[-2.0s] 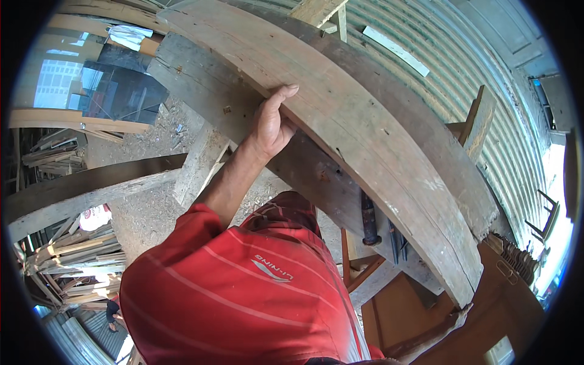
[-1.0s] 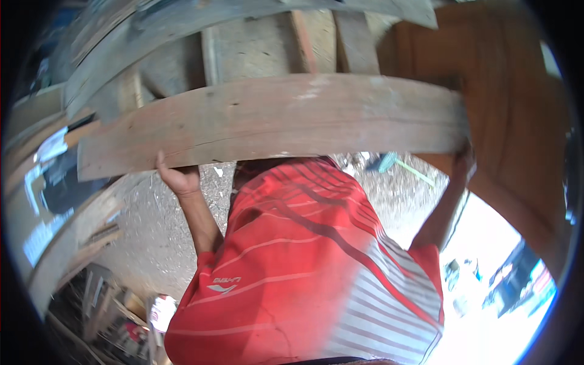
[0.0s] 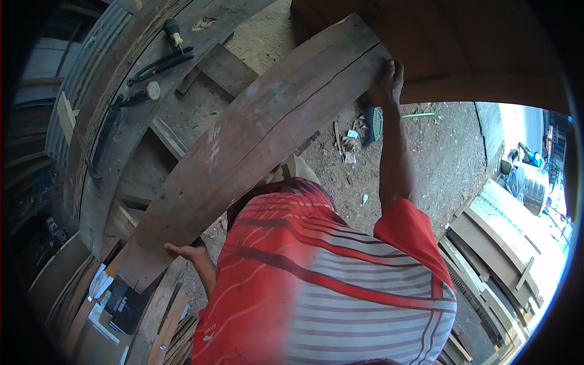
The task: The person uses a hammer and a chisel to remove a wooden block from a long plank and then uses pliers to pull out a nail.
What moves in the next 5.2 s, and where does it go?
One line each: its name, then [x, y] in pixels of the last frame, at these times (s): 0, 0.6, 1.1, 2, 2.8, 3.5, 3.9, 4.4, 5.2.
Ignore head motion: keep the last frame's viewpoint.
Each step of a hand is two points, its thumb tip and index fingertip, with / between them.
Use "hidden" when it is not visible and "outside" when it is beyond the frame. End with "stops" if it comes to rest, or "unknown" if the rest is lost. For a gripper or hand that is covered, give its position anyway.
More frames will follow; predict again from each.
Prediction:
long cracked reddish wooden plank: [219, 169] [223, 155] [209, 186] [179, 219] [184, 215] [191, 211] [192, 209] [191, 200] [191, 200]
screwdriver with black and yellow-green handle: [174, 35] [174, 35] [174, 35] [174, 35] [174, 35] [174, 35] [174, 35] [174, 35] [208, 5]
left hand: [163, 246]/[169, 227] [160, 247]/[169, 231] [167, 246]/[173, 229] [175, 246]/[187, 228] [188, 242]/[195, 233] [189, 245]/[192, 234] [189, 245]/[193, 234] [180, 236]/[188, 223] [179, 239]/[189, 233]
right hand: [391, 61]/[393, 58] [390, 64]/[391, 59] [392, 57]/[395, 57] [194, 207]/[178, 192] [188, 204]/[178, 188] [182, 200]/[183, 193] [179, 198]/[180, 183] [171, 179]/[178, 172] [198, 15]/[211, 2]

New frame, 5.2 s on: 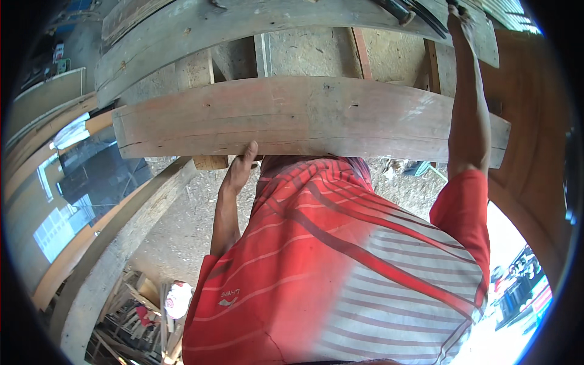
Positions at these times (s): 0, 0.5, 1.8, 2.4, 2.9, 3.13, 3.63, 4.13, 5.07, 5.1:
screwdriver with black and yellow-green handle: [454, 7] [393, 81] [383, 100] [375, 97] [390, 99] [392, 102] [365, 99] [364, 98] [357, 115] [355, 118]
left hand: [259, 146]/[258, 144] [254, 66]/[246, 58] [267, 59]/[257, 68] [268, 60]/[259, 70] [270, 59]/[259, 70] [269, 60]/[259, 69] [269, 60]/[259, 71] [268, 60]/[257, 71] [317, 90]/[313, 68] [323, 93]/[320, 70]
right hand: [446, 5]/[454, 6] [386, 78]/[397, 67] [387, 89]/[406, 88] [381, 87]/[399, 86] [407, 93]/[415, 93] [400, 91]/[412, 94] [380, 90]/[395, 90] [380, 90]/[395, 91] [367, 106]/[377, 98] [364, 109]/[374, 100]

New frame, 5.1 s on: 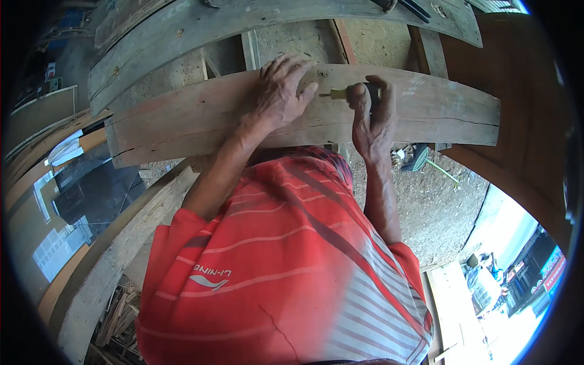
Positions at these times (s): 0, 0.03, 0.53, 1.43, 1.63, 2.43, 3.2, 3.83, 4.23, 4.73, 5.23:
long cracked reddish wooden plank: [292, 109] [293, 111] [299, 109] [310, 154] [308, 162] [310, 162] [301, 93] [309, 95] [308, 95] [312, 95] [315, 97]
screwdriver with black and yellow-green handle: [351, 94] [350, 97] [370, 133] hidden hidden hidden [384, 149] [430, 76] outside outside outside
left hand: [309, 80]/[303, 59] [315, 82]/[310, 61] [323, 80]/[322, 73] [286, 181]/[290, 169] [289, 188]/[291, 183] [291, 192]/[292, 185] [306, 56]/[287, 55] [298, 63]/[289, 54] [299, 61]/[287, 60] [295, 60]/[285, 62] [293, 61]/[282, 64]
right hand: [360, 86]/[368, 80] [358, 90]/[366, 83] [379, 121]/[376, 118] [389, 156]/[384, 147] [392, 164]/[387, 154] [392, 161]/[387, 152] [396, 121]/[388, 124] [430, 66]/[421, 56] outside outside outside

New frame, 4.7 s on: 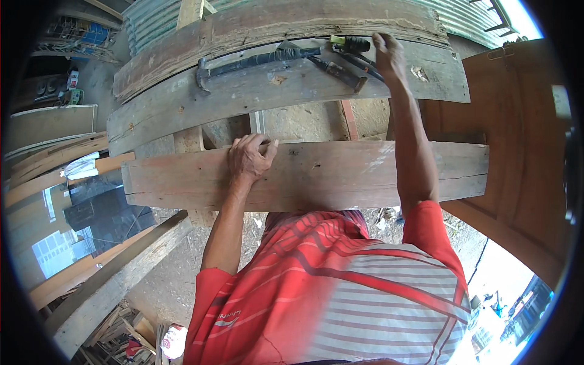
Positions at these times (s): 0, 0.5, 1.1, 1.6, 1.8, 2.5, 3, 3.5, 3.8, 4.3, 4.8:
claw hammer with black handle: [246, 63] [246, 63] [246, 63] [246, 63] [240, 65] [346, 71] [404, 192] [395, 177] stops
thin metal rod punch: hidden hidden hidden [238, 58] [238, 58] [238, 58] [259, 66] [228, 100] [237, 114] [239, 103] [234, 105]
left hand: [274, 142]/[267, 143] [273, 143]/[265, 145] [276, 143]/[266, 146] [274, 143]/[264, 146] [274, 142]/[265, 144] [262, 103]/[258, 95] [255, 68]/[255, 62] [228, 106]/[226, 99] [235, 119]/[235, 111] [237, 89]/[237, 85] [235, 90]/[232, 87]
right hand: [373, 33]/[375, 34] [381, 44]/[390, 38] [352, 33]/[358, 20] [300, 59]/[300, 42] [275, 58]/[273, 51] [342, 101]/[349, 95] [378, 208]/[379, 211] [373, 200]/[374, 204] [374, 199]/[373, 203] [376, 195]/[378, 202] [377, 195]/[378, 199]

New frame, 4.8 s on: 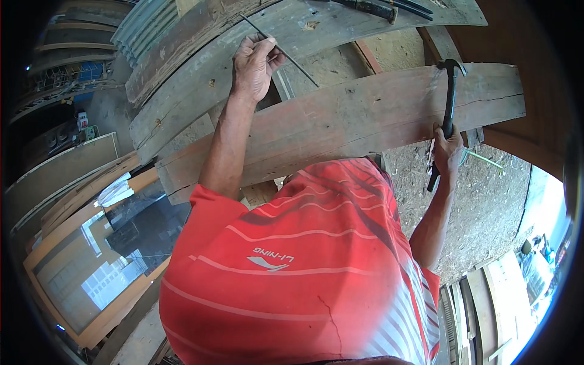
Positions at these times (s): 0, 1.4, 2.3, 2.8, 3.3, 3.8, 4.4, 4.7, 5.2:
claw hammer with black handle: [450, 105] [451, 108] [403, 123] [397, 127] [436, 123] [409, 114] [410, 122] [485, 139] [458, 125]
thin metal rod punch: [278, 48] [351, 63] [356, 85] [353, 87] [351, 65] [359, 79] [351, 83] [337, 57] [359, 76]
left hand: [271, 40]/[266, 39] [350, 80]/[353, 76] [357, 91]/[356, 85] [356, 86]/[357, 82] [354, 82]/[355, 80] [360, 89]/[359, 83] [359, 89]/[358, 84] [350, 77]/[350, 77] [359, 89]/[357, 83]
right hand: [436, 126]/[438, 131] [437, 125]/[439, 130] [419, 157]/[429, 118] [418, 161]/[431, 120] [433, 165]/[452, 133] [420, 156]/[435, 115] [426, 159]/[444, 122] [464, 166]/[485, 139] [437, 162]/[465, 130]

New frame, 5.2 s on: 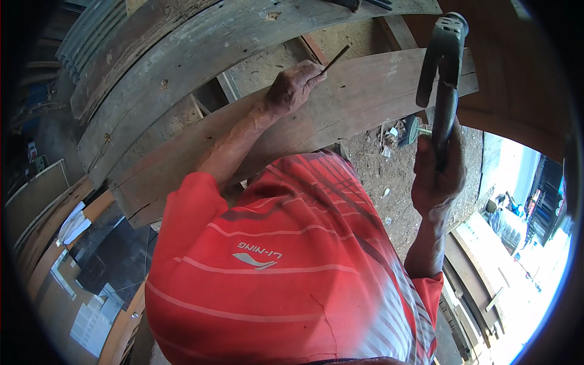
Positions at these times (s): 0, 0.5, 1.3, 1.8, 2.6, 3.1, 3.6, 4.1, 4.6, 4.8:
claw hammer with black handle: [444, 105] [534, 175] [423, 101] [397, 93] [448, 108] [428, 103] [554, 187] [415, 112] [385, 128] [383, 128]
thin metal rod punch: [330, 64] [337, 68] [317, 50] [331, 70] [307, 41] [329, 60] [339, 65] [228, 18] [192, 18] [188, 21]
left hand: [323, 78]/[321, 73] [325, 80]/[324, 74] [318, 71]/[316, 70] [324, 81]/[324, 74] [315, 64]/[314, 65] [321, 75]/[320, 72] [325, 78]/[325, 73] [232, 25]/[230, 29] [187, 30]/[177, 26] [230, 54]/[218, 50]
right hand: [417, 140]/[441, 109] [504, 155]/[527, 124] [414, 140]/[427, 111] [402, 135]/[411, 96] [426, 137]/[439, 116] [409, 137]/[422, 115] [528, 168]/[535, 135] [401, 136]/[403, 133] [379, 147]/[381, 147] [378, 148]/[382, 145]

